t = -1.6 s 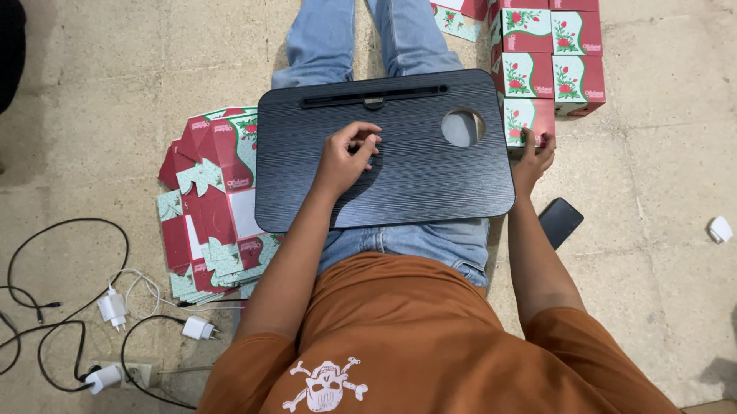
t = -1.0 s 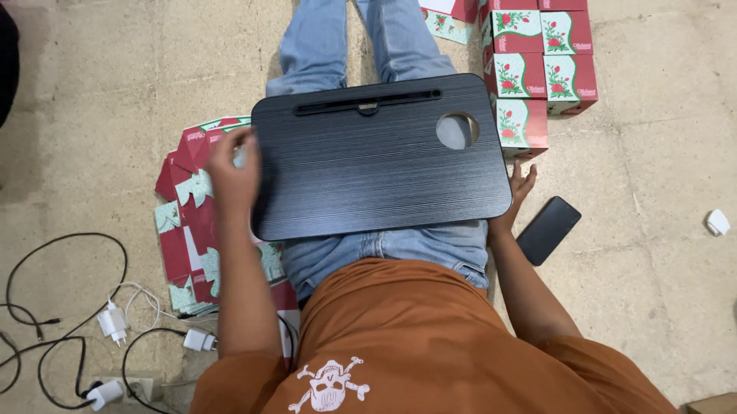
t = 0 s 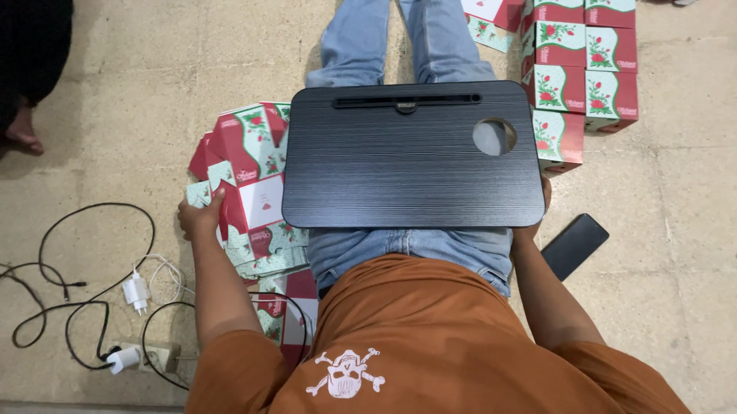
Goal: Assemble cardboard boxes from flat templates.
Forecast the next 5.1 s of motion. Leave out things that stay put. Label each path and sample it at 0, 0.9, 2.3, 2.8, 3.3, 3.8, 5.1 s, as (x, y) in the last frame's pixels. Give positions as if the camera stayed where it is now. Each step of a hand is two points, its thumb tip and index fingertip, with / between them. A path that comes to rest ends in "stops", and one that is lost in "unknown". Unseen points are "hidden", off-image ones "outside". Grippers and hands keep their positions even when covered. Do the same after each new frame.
red floral cardboard box template: (256, 201) (232, 198) (205, 176) (264, 145) (405, 131) (395, 125) (363, 127)
red floral cardboard box template: hidden (252, 176) (234, 215) (257, 211) (302, 157) (307, 146) (314, 169)
left hand: (224, 188)/(185, 200) (202, 204)/(189, 209) (133, 176)/(140, 186) (280, 152)/(277, 137) (419, 192)/(430, 176) (389, 138)/(372, 108) (252, 147)/(246, 143)
right hand: (512, 188)/(543, 174) (557, 170)/(570, 163) (467, 148)/(476, 141) (465, 147)/(475, 140) (467, 149)/(472, 140) (416, 133)/(417, 102) (360, 184)/(367, 126)

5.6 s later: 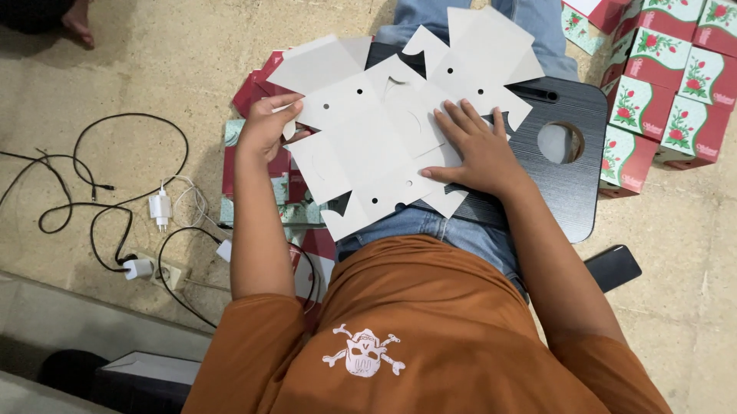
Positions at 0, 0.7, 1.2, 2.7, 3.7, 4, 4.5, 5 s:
red floral cardboard box template: (455, 109) (461, 109) (480, 105) (511, 99) (490, 83) (490, 82) (491, 82) (473, 91)
red floral cardboard box template: (363, 144) (359, 148) (367, 148) (349, 164) (276, 174) (272, 169) (266, 207) (293, 219)
left hand: (301, 102)/(299, 96) (285, 125)/(267, 121) (295, 151)/(286, 145) (313, 161)/(306, 149) (323, 184)/(317, 171) (329, 102)/(341, 75) (345, 144)/(338, 115) (271, 114)/(274, 104)
right hand: (417, 174)/(434, 113) (445, 146)/(453, 109) (469, 124)/(472, 99) (467, 121)/(481, 98) (462, 119)/(472, 91) (462, 118)/(472, 90) (464, 118)/(473, 89) (453, 129)/(461, 99)

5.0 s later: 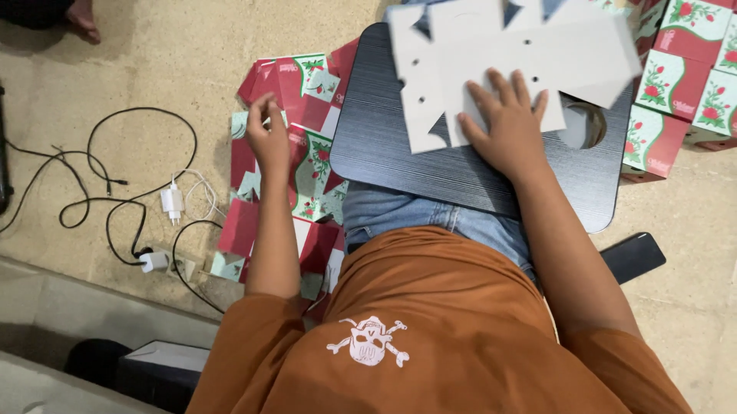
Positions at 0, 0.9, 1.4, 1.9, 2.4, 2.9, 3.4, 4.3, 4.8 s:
red floral cardboard box template: (481, 75) (432, 108) (454, 121) (470, 140) (474, 141) (477, 135) (473, 134) (471, 132) (466, 138)
left hand: (271, 106)/(275, 95) (373, 93)/(366, 61) (428, 165)/(437, 153) (515, 138)/(526, 136) (489, 89)/(483, 82) (493, 115)/(491, 106) (487, 102)/(490, 97) (480, 98)/(478, 97) (478, 100)/(478, 94)
right hand: (461, 117)/(469, 84) (497, 97)/(509, 69) (510, 104)/(517, 69) (519, 102)/(513, 67) (521, 87)/(541, 46) (518, 114)/(513, 108) (501, 104)/(503, 100) (510, 106)/(515, 108) (508, 115)/(510, 109)

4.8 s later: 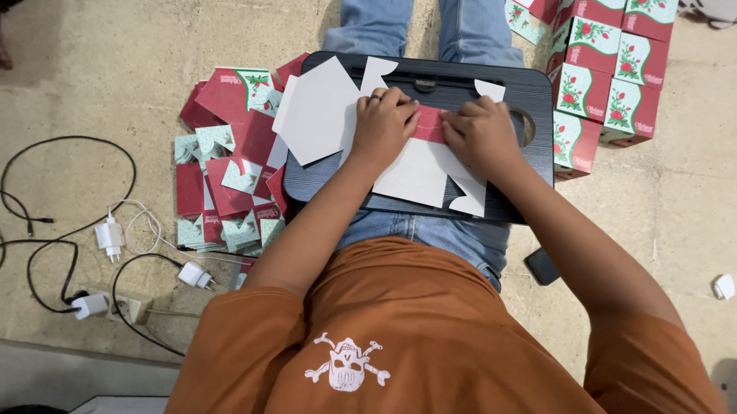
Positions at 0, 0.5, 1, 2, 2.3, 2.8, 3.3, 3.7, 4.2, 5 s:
left hand: (416, 112)/(416, 107) (407, 106)/(407, 107) (412, 104)/(412, 105) (413, 105)/(414, 105) (410, 99)/(411, 98) (432, 118)/(435, 98) (436, 123)/(452, 98) (445, 128)/(460, 95) (442, 123)/(454, 100) (447, 124)/(459, 96)
right hand: (444, 125)/(446, 119) (450, 111)/(451, 115) (424, 109)/(427, 111) (466, 118)/(468, 122) (502, 99)/(517, 88) (475, 106)/(517, 66) (495, 117)/(479, 103) (504, 113)/(478, 95) (469, 104)/(485, 88) (466, 96)/(488, 90)

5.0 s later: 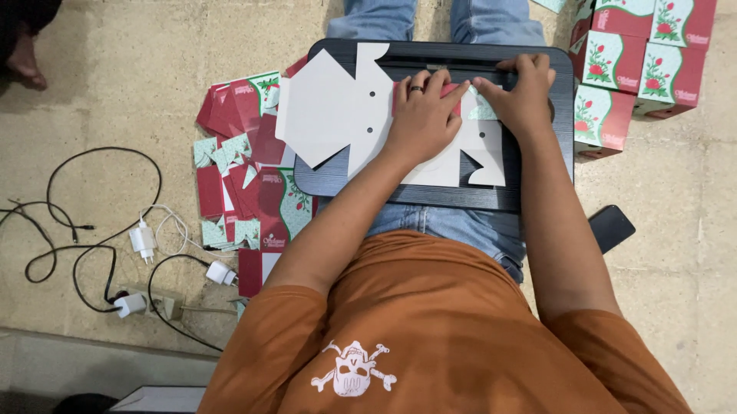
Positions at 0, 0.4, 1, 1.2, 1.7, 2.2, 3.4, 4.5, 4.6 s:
red floral cardboard box template: (412, 127) (411, 128) (411, 127) (411, 126) (414, 127) (415, 128) (456, 127) stops
left hand: (455, 112)/(466, 81) (455, 111)/(464, 79) (468, 115)/(462, 82) (468, 112)/(464, 82) (449, 109)/(460, 82) (407, 91)/(371, 51) (433, 100)/(435, 92) (425, 103)/(434, 84) (424, 103)/(433, 84)
right hand: (475, 80)/(499, 71) (471, 80)/(499, 71) (475, 85)/(493, 68) (477, 80)/(492, 68) (468, 81)/(493, 70) (501, 82)/(484, 70) (527, 108)/(502, 93) (443, 80)/(449, 81) (439, 82)/(441, 83)

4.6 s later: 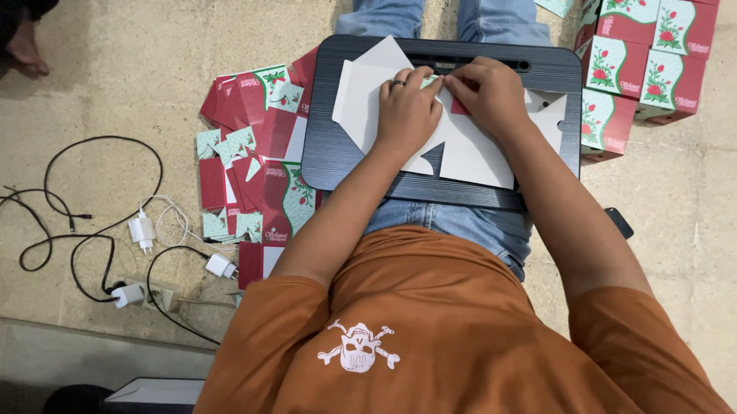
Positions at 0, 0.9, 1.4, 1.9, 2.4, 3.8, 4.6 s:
left hand: (432, 99)/(442, 80) (422, 95)/(432, 76) (418, 95)/(436, 82) (415, 94)/(438, 81) (414, 92)/(435, 80) (432, 118)/(436, 79) (425, 136)/(433, 83)
right hand: (449, 78)/(450, 79) (449, 78)/(453, 91) (449, 79)/(460, 94) (443, 100)/(451, 91) (440, 167)/(423, 107) (418, 141)/(433, 89) (436, 141)/(432, 98)

